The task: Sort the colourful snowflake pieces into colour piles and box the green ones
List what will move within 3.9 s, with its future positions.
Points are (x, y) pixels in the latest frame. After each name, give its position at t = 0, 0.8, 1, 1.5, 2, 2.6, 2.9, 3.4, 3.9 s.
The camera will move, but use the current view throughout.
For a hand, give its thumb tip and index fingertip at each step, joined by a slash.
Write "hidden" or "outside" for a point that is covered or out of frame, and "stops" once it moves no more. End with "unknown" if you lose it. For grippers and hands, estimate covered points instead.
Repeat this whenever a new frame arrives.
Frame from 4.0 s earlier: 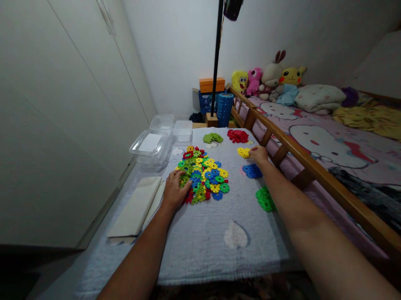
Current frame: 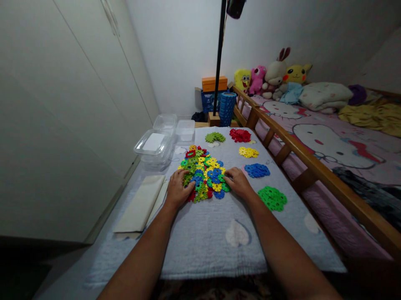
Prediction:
green snowflake piece: (222, 178) (222, 178) (226, 176) (265, 186) (267, 192) hidden hidden hidden hidden
right hand: (224, 177)/(223, 177) (224, 178)/(225, 178) (229, 174)/(229, 175) (265, 184)/(262, 184) (271, 194)/(268, 195) (229, 180)/(222, 178) (229, 180)/(224, 179) (230, 178)/(224, 175) (231, 177)/(226, 174)

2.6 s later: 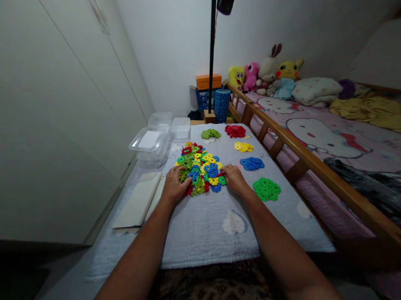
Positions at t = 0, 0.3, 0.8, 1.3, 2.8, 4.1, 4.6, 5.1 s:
red square grid piece: (185, 185) (185, 185) (185, 185) (185, 185) (185, 185) (185, 185) (179, 195) (184, 191)
left hand: (190, 177)/(186, 169) (191, 178)/(187, 169) (192, 179)/(189, 170) (195, 182)/(193, 170) (201, 152)/(197, 144) (193, 157)/(194, 153) (183, 190)/(180, 166) (199, 193)/(186, 166)
right hand: (225, 174)/(219, 172) (225, 174)/(220, 173) (226, 171)/(220, 169) (226, 171)/(222, 168) (230, 171)/(226, 169) stops

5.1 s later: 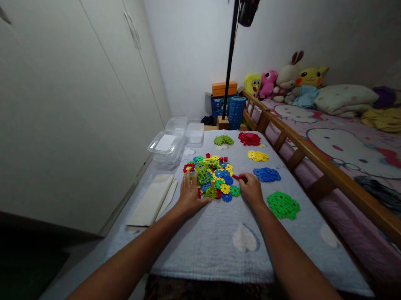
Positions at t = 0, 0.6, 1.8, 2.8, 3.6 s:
red stick piece: (236, 177) (238, 176) (249, 149) hidden hidden
left hand: (209, 200)/(198, 171) (199, 164)/(195, 160) (196, 165)/(195, 163) (194, 163)/(196, 165) (193, 163)/(196, 164)
right hand: (241, 180)/(237, 178) (241, 179)/(239, 177) (252, 153)/(250, 153) unknown

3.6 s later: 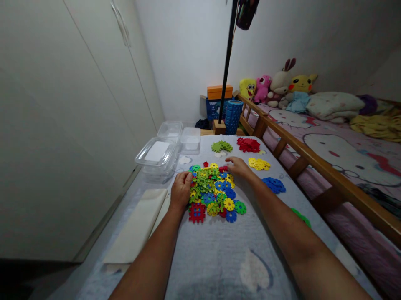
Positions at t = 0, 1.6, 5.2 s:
short red connector piece: (223, 168) (249, 146) hidden
right hand: (230, 166)/(224, 162) (245, 146)/(247, 145) (257, 142)/(257, 140)

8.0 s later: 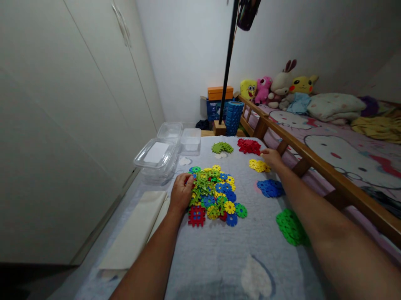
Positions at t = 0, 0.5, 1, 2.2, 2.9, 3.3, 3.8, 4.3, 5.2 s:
lime green grid piece: hidden (217, 176) (216, 174) (216, 168) (226, 149) (224, 152) hidden hidden hidden
lime green grid piece: hidden hidden hidden hidden (204, 179) (204, 179) (204, 179) (204, 179) (207, 165)
right hand: (261, 156)/(258, 154) (228, 182)/(222, 176) (220, 176)/(216, 175) (221, 172)/(222, 169) (228, 153)/(226, 151) (223, 157)/(221, 153) (220, 156)/(220, 152) (217, 167)/(214, 166) (212, 166)/(215, 164)

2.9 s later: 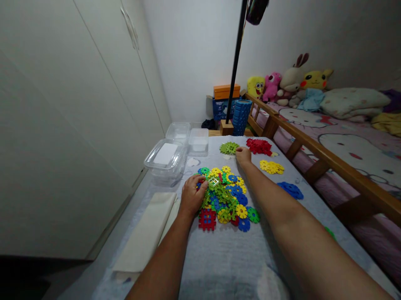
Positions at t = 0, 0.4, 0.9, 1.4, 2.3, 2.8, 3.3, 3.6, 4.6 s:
lime green grid piece: (214, 182) (214, 182) (214, 182) (214, 182) (217, 166) (229, 152) (229, 152) hidden hidden
right hand: (236, 154)/(234, 151) (231, 158)/(230, 154) (229, 157)/(228, 152) (226, 168)/(224, 168) (221, 168)/(224, 166) (228, 153)/(232, 151) (231, 158)/(234, 155) (232, 171)/(232, 169) (218, 178)/(214, 177)

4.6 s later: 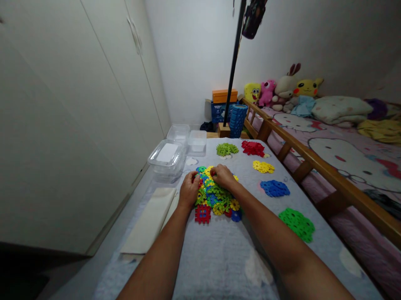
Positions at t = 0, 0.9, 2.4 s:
red stick piece: hidden (235, 167) (259, 152)
right hand: (214, 176)/(211, 175) (239, 172)/(235, 169) (258, 153)/(259, 151)

